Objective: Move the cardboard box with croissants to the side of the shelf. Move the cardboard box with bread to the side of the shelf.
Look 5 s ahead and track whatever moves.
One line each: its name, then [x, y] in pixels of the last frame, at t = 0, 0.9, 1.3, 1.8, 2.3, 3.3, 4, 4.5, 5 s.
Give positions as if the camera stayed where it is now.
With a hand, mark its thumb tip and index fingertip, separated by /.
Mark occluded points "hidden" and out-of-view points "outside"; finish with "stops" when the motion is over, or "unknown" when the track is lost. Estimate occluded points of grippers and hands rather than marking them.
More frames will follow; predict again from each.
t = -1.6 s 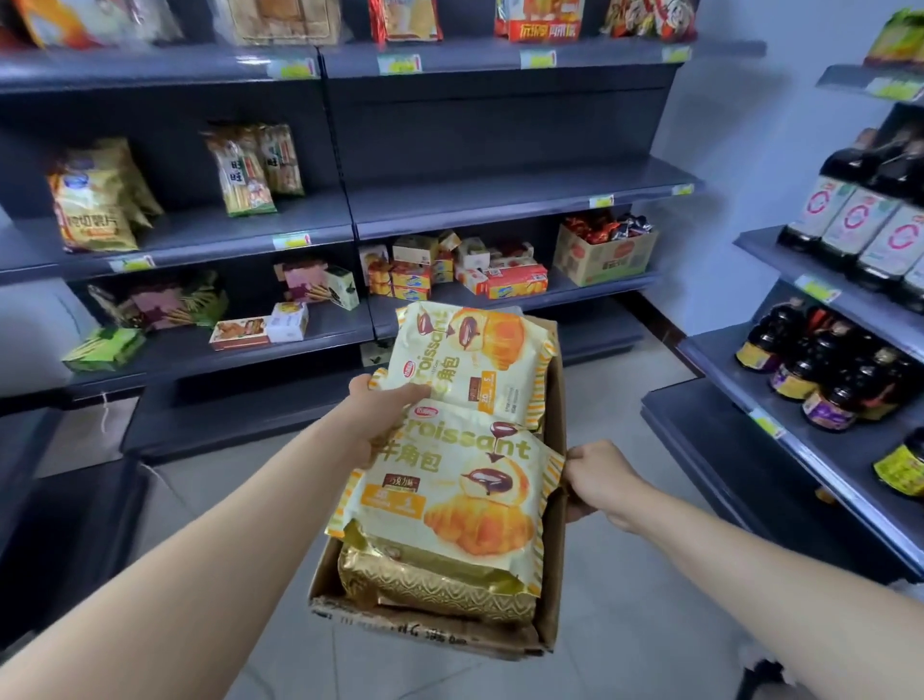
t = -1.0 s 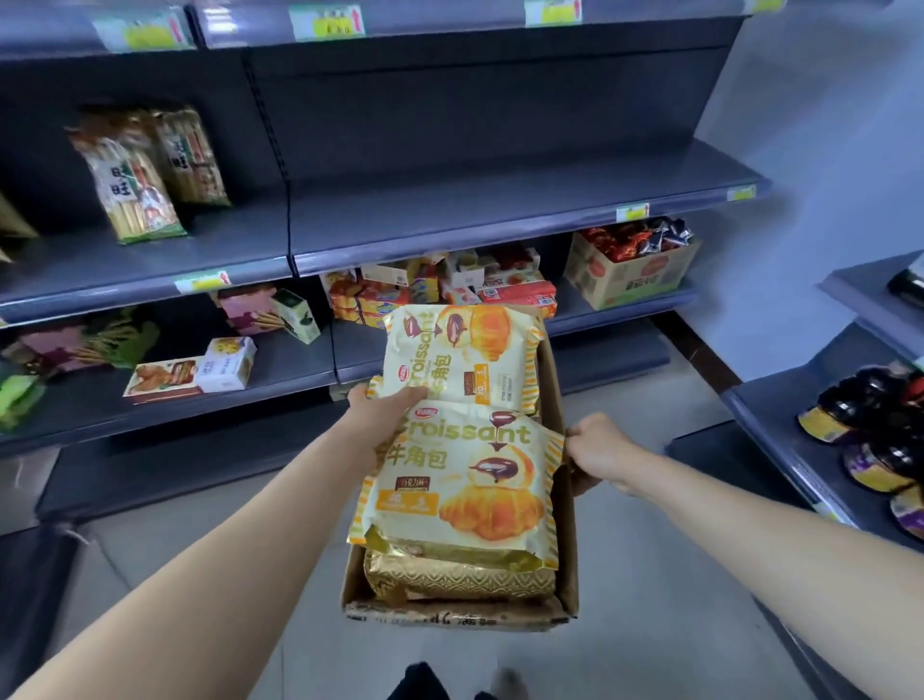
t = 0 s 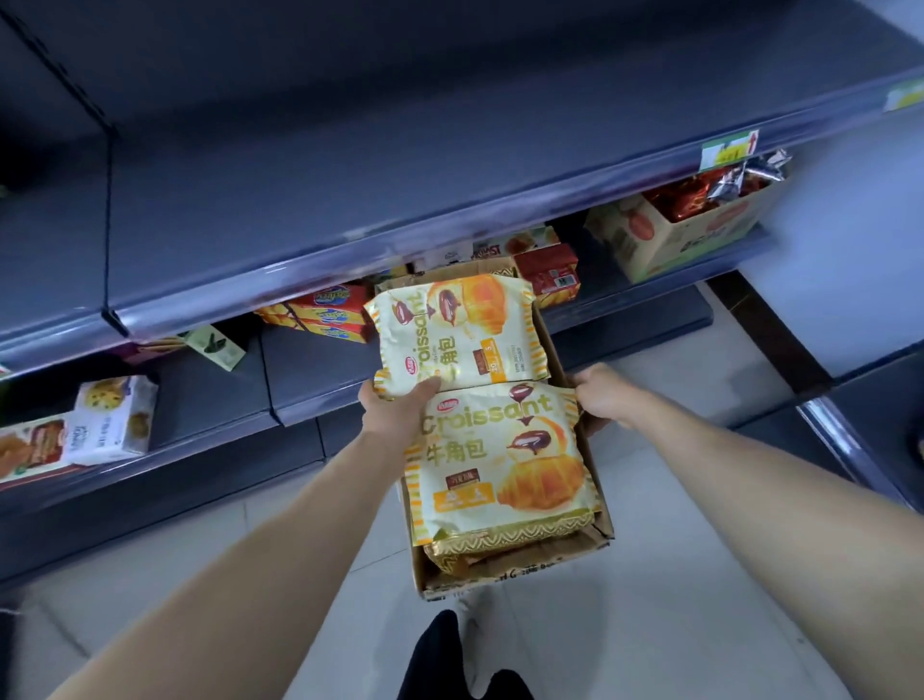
long brown cardboard box: [491, 430] [493, 530] stops
left hand: [436, 375]/[375, 381] outside unknown
right hand: [570, 399]/[558, 410] outside unknown

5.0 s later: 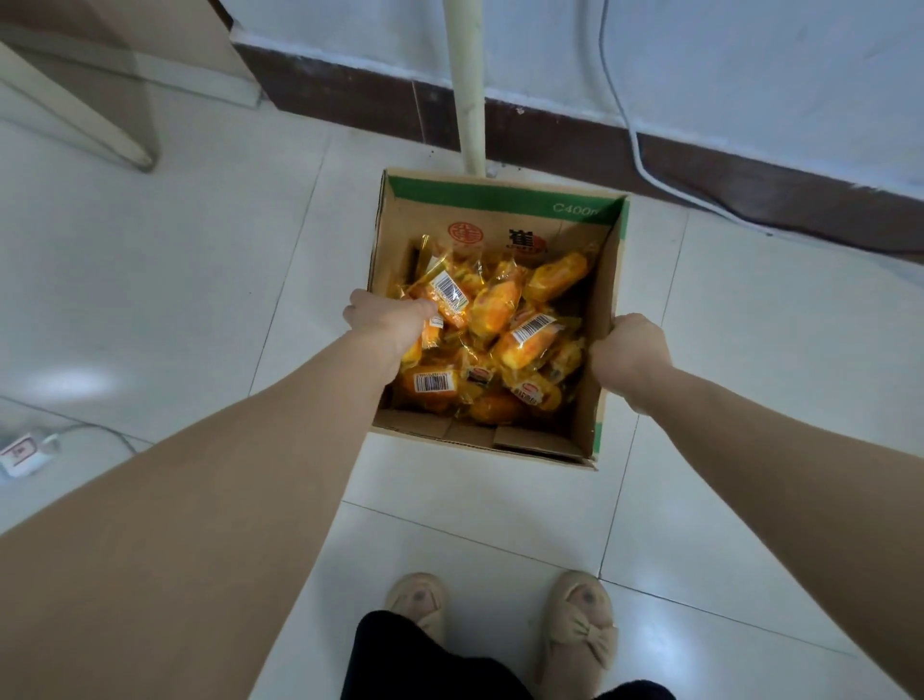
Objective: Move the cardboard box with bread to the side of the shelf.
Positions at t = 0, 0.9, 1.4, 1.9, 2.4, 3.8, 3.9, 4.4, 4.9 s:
green-striped cardboard box of buns: [494, 318] hidden hidden hidden hidden hidden hidden hidden outside

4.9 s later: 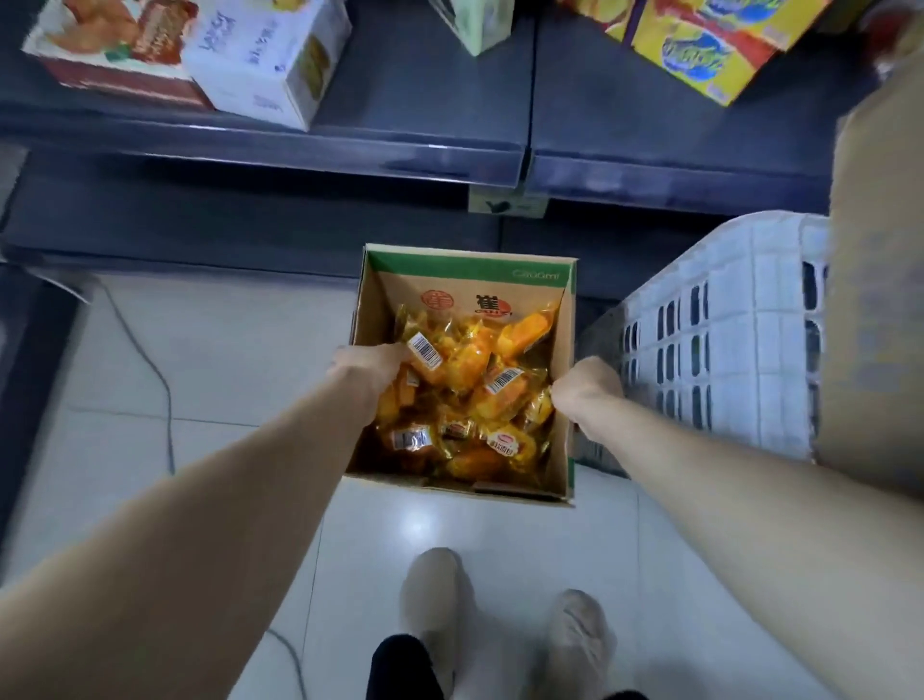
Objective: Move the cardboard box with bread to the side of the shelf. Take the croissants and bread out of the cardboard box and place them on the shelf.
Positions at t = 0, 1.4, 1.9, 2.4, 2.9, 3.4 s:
green-striped cardboard box of buns: [465, 375] [533, 414] stops

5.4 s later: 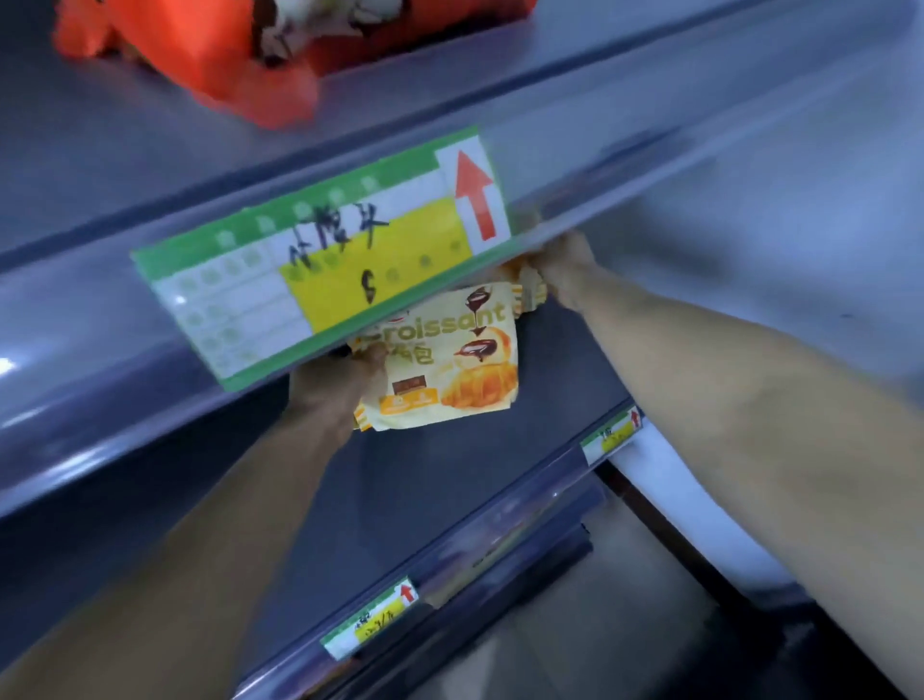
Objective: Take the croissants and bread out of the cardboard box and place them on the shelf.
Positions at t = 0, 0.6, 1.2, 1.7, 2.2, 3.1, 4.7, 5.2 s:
cream croissant bag: [523, 283] [479, 235] stops
cream croissant bag: [437, 361] [506, 305] [465, 334] stops
large gold-edged pack of mini bread: outside outside outside outside outside outside [252, 400] [235, 404]
left hand: [385, 344]/[371, 333] [463, 308]/[452, 308] [275, 512]/[276, 487] outside outside unknown
right hand: [516, 246]/[533, 232] [579, 243]/[570, 259] [405, 367]/[393, 354] outside outside outside [302, 386]/[336, 365] [219, 462]/[253, 422]

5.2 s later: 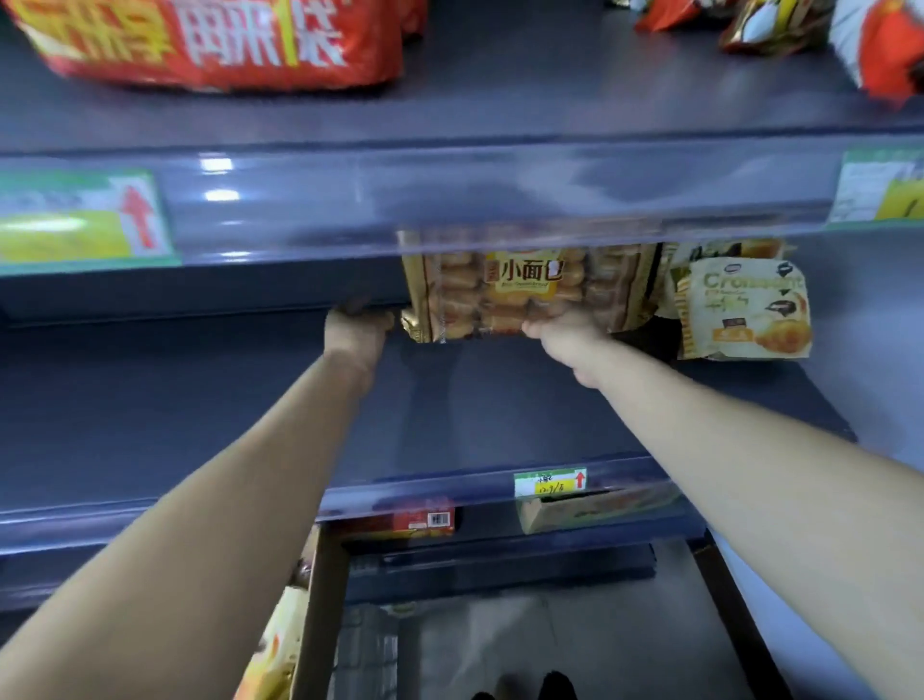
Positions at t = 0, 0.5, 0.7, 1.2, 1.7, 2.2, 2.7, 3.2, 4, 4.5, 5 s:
cream croissant bag: [222, 653] [222, 653] [222, 653] [220, 646] [197, 668] [185, 565] [646, 401] [773, 359] [752, 315] stops
cream croissant bag: [274, 649] [274, 649] [274, 649] outside outside [186, 645] [471, 433] [623, 393] [745, 385] [783, 388] [789, 397]
left hand: [390, 319]/[387, 305] [63, 612]/[84, 604] outside outside outside outside [380, 420]/[376, 421] [585, 351]/[599, 343] [696, 358]/[694, 350] [721, 367]/[710, 371] [682, 353]/[663, 338]
right hand: [521, 318]/[537, 306] [170, 586]/[203, 576] [159, 650]/[176, 656] [224, 640]/[258, 591] [230, 613]/[216, 624] [244, 495]/[207, 521] [736, 364]/[690, 364] [830, 332]/[811, 330] [836, 282]/[831, 275] [896, 287]/[879, 288] [827, 272]/[815, 264]

